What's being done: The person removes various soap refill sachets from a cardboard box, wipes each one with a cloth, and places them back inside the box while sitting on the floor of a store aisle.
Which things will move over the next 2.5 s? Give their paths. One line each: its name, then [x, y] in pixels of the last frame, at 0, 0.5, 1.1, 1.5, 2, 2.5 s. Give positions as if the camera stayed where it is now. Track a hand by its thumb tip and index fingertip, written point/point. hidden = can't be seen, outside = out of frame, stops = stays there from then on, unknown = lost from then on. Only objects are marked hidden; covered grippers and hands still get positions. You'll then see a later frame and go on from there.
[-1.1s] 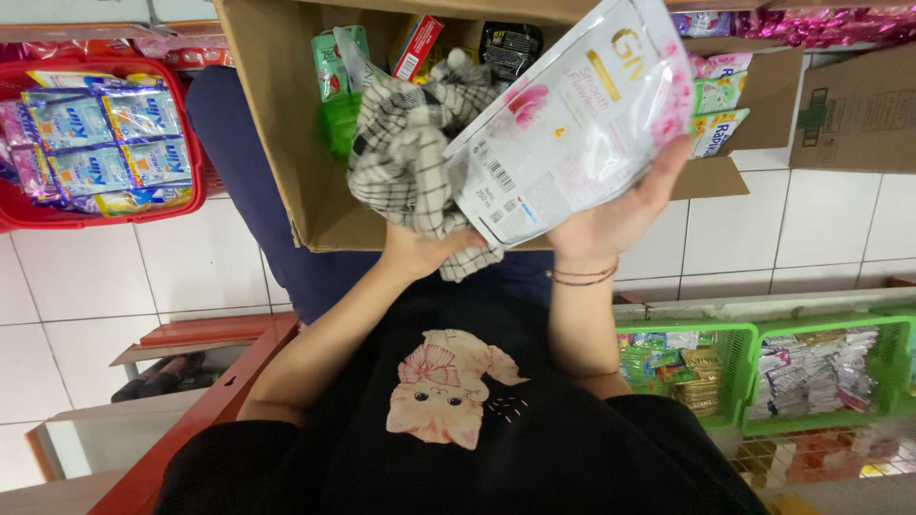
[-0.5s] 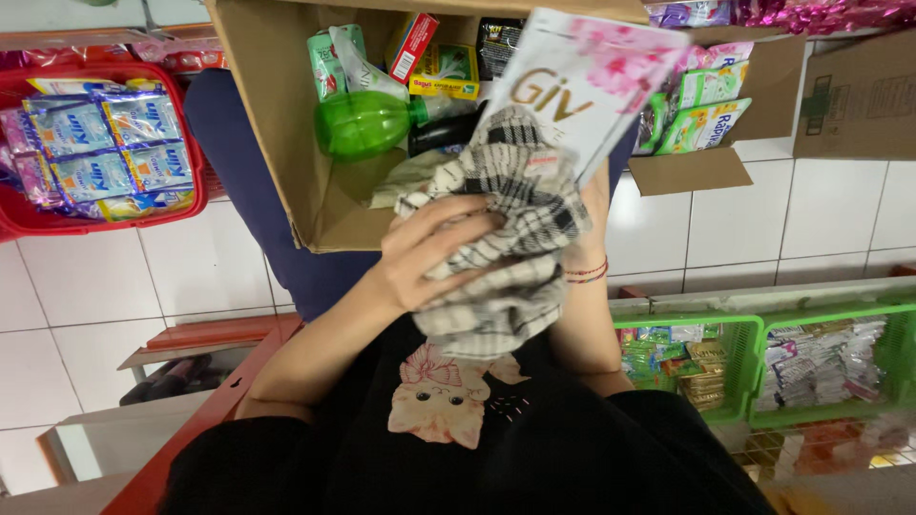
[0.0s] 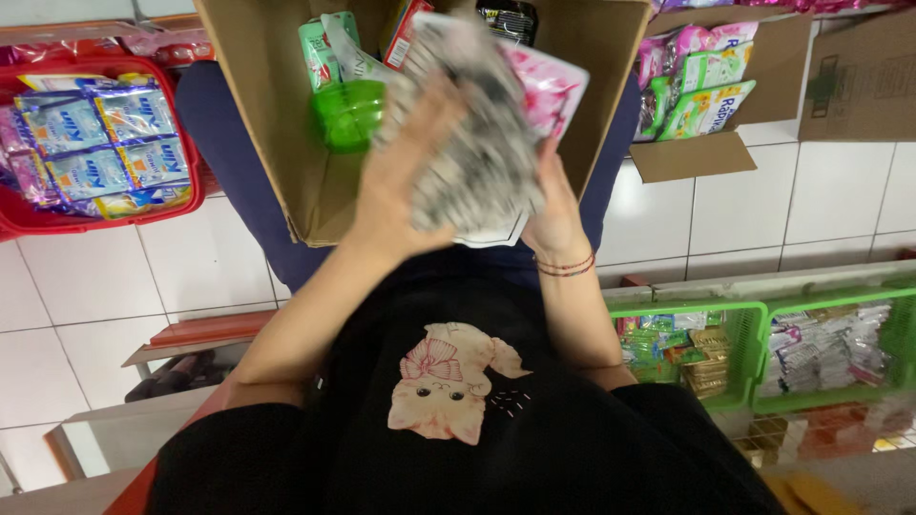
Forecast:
white and pink Giv soap refill pouch: [518, 117] [549, 116] [537, 91] [594, 108] [622, 120] [738, 14]
black and white checkered cloth: [469, 136] [524, 209] [540, 175] [401, 100] [359, 99] [359, 99]
left hand: [486, 200]/[467, 121] [497, 225]/[518, 179] [494, 235]/[516, 196] [415, 160]/[395, 120] [513, 218]/[516, 146] [639, 143]/[634, 51]
right hand: [552, 145]/[497, 119] [622, 149]/[538, 135] [608, 139]/[571, 102] [682, 122]/[639, 67] [622, 168]/[631, 114] [660, 139]/[729, 79]

